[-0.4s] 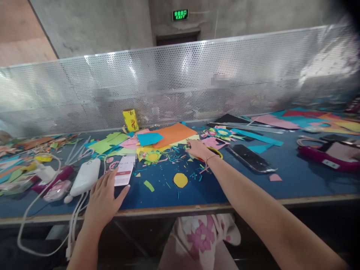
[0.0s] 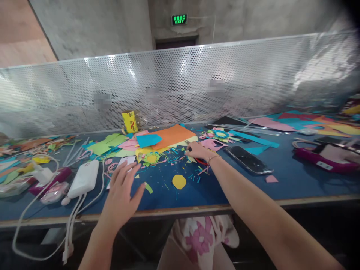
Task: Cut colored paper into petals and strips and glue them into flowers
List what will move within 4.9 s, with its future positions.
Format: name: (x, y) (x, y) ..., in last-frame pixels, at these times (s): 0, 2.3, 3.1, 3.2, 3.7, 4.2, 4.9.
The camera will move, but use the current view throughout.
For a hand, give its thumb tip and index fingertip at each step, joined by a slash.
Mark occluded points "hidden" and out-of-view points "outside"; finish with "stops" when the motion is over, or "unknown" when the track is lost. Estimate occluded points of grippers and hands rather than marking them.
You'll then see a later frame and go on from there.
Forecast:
red-handled scissors: (201, 160) (199, 155) (181, 152) (180, 152) (178, 152) stops
pale yellow and blue paper piece: (187, 151) (161, 138) (150, 131) (150, 131) (150, 131) (150, 131) (149, 138)
left hand: (140, 183)/(141, 165) (169, 139)/(166, 141) (159, 134)/(158, 136) stops
right hand: (185, 155)/(187, 152) (196, 152)/(200, 154) (172, 152)/(178, 152) (171, 152)/(177, 152) (169, 151)/(175, 152) stops

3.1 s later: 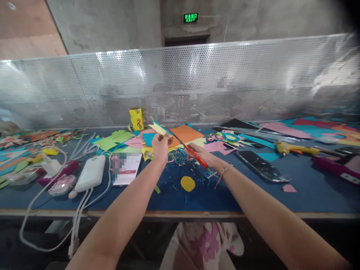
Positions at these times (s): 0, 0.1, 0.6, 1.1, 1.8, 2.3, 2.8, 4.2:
red-handled scissors: (192, 152) (191, 153) (189, 153) (190, 152) (187, 152) (186, 151) (184, 151) (191, 153)
pale yellow and blue paper piece: (160, 129) (159, 129) (160, 129) (160, 129) (158, 136) (160, 137) (160, 137) (160, 130)

